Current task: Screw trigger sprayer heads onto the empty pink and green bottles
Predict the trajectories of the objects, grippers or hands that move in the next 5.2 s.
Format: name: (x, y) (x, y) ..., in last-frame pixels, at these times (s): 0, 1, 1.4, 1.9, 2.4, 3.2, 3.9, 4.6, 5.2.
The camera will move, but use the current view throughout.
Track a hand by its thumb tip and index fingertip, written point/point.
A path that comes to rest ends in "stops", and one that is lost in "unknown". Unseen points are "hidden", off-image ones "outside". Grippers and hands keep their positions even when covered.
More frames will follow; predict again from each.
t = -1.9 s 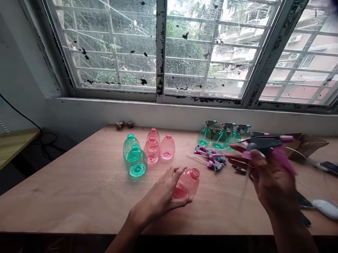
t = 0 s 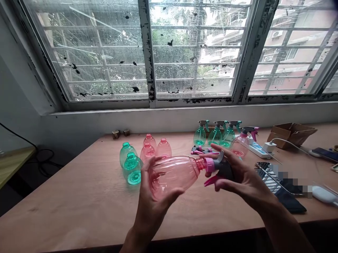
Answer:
translucent pink bottle: (175, 175) (183, 176) (189, 178) (186, 175) (184, 176) (178, 181) (178, 184) (180, 188) (178, 183)
grey and pink trigger sprayer head: (218, 168) (231, 174) (236, 172) (235, 173) (233, 175) (231, 181) (238, 186) (242, 185) (238, 182)
left hand: (181, 184)/(156, 156) (172, 199)/(157, 157) (171, 198)/(159, 161) (173, 197)/(155, 156) (171, 204)/(157, 159) (173, 212)/(152, 156) (170, 209)/(144, 157) (173, 229)/(157, 161) (175, 202)/(153, 155)
right hand: (216, 183)/(210, 148) (214, 182)/(211, 170) (218, 178)/(213, 167) (217, 179)/(213, 168) (214, 183)/(211, 170) (211, 190)/(208, 175) (215, 197)/(210, 180) (218, 196)/(212, 179) (215, 194)/(212, 176)

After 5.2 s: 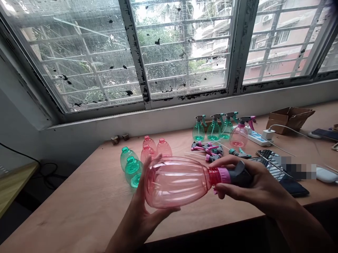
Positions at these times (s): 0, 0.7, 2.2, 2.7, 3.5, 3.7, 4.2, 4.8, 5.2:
translucent pink bottle: (178, 182) (178, 178) (180, 164) (178, 164) (181, 166) (179, 170) stops
grey and pink trigger sprayer head: (235, 175) (231, 174) (230, 167) (231, 168) (233, 167) (231, 170) (231, 170) (232, 169) (234, 169)
left hand: (177, 201)/(151, 157) (176, 199)/(153, 157) (166, 183)/(154, 155) (166, 184)/(155, 157) (168, 187)/(154, 158) (165, 184)/(155, 160) (167, 184)/(157, 159) (171, 188)/(154, 158) (169, 187)/(154, 159)
right hand: (214, 189)/(210, 172) (210, 186)/(207, 169) (209, 173)/(208, 163) (209, 174)/(208, 164) (211, 174)/(209, 163) (210, 180)/(209, 164) (210, 182)/(209, 165) (211, 180)/(210, 165) (212, 180)/(211, 166)

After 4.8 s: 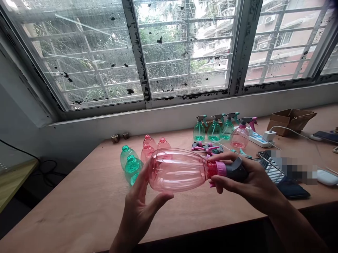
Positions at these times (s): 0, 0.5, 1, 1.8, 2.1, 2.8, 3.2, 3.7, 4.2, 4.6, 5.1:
left hand: (170, 188)/(153, 158) (168, 186)/(153, 158) (171, 191)/(154, 157) (168, 186)/(153, 157) (169, 187)/(154, 158) (169, 192)/(154, 161) (170, 193)/(156, 161) (169, 191)/(157, 163) (166, 188)/(154, 162) (168, 189)/(157, 162) (165, 185)/(153, 159)

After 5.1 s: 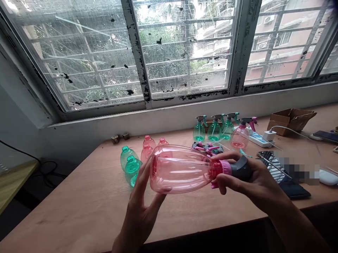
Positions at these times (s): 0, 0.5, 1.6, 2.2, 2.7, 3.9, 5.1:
translucent pink bottle: (181, 169) (181, 171) (179, 171) stops
left hand: (165, 185)/(153, 159) (167, 189)/(153, 162) (165, 193)/(148, 162) (159, 193)/(147, 163) (161, 190)/(149, 162) (170, 190)/(150, 160) (173, 194)/(152, 159)
right hand: (215, 175)/(211, 163) (215, 176)/(212, 163) (213, 183)/(212, 166) (211, 186)/(211, 168) (211, 187)/(210, 169) (213, 184)/(211, 167) (211, 183)/(209, 165)

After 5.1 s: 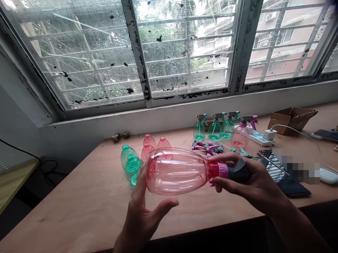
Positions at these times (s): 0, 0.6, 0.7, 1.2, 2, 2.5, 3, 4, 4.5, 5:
left hand: (174, 193)/(153, 158) (170, 197)/(148, 162) (166, 192)/(144, 161) (166, 191)/(146, 160) (170, 202)/(149, 160) (167, 194)/(150, 160) (168, 191)/(147, 158) (171, 195)/(152, 158) (169, 197)/(154, 159) (167, 191)/(155, 160)

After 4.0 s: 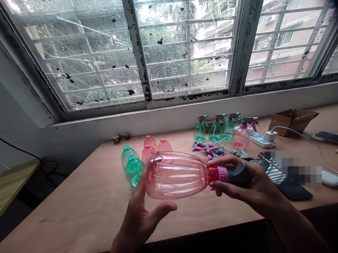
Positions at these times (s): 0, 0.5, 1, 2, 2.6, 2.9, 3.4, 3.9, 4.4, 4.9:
translucent pink bottle: (177, 175) (178, 175) (178, 173) (178, 173) (183, 168) (181, 169) (187, 170) (191, 169) (193, 171) (189, 172)
grey and pink trigger sprayer head: (234, 174) (234, 174) (233, 173) (226, 171) (223, 161) (225, 164) (234, 165) (242, 168) (247, 168) (243, 175)
left hand: (171, 197)/(152, 159) (169, 199)/(154, 160) (168, 192)/(155, 161) (170, 188)/(156, 157) (176, 187)/(157, 156) (174, 187)/(160, 156) (174, 182)/(163, 162) (167, 178)/(171, 168) (168, 196)/(169, 173) (178, 203)/(159, 155)
right hand: (212, 186)/(209, 169) (210, 186)/(208, 168) (210, 182)/(208, 166) (206, 179)/(203, 166) (207, 169)/(204, 162) (208, 173)/(204, 163) (216, 172)/(212, 163) (219, 177)/(217, 163) (222, 179)/(219, 164) (219, 189)/(215, 168)

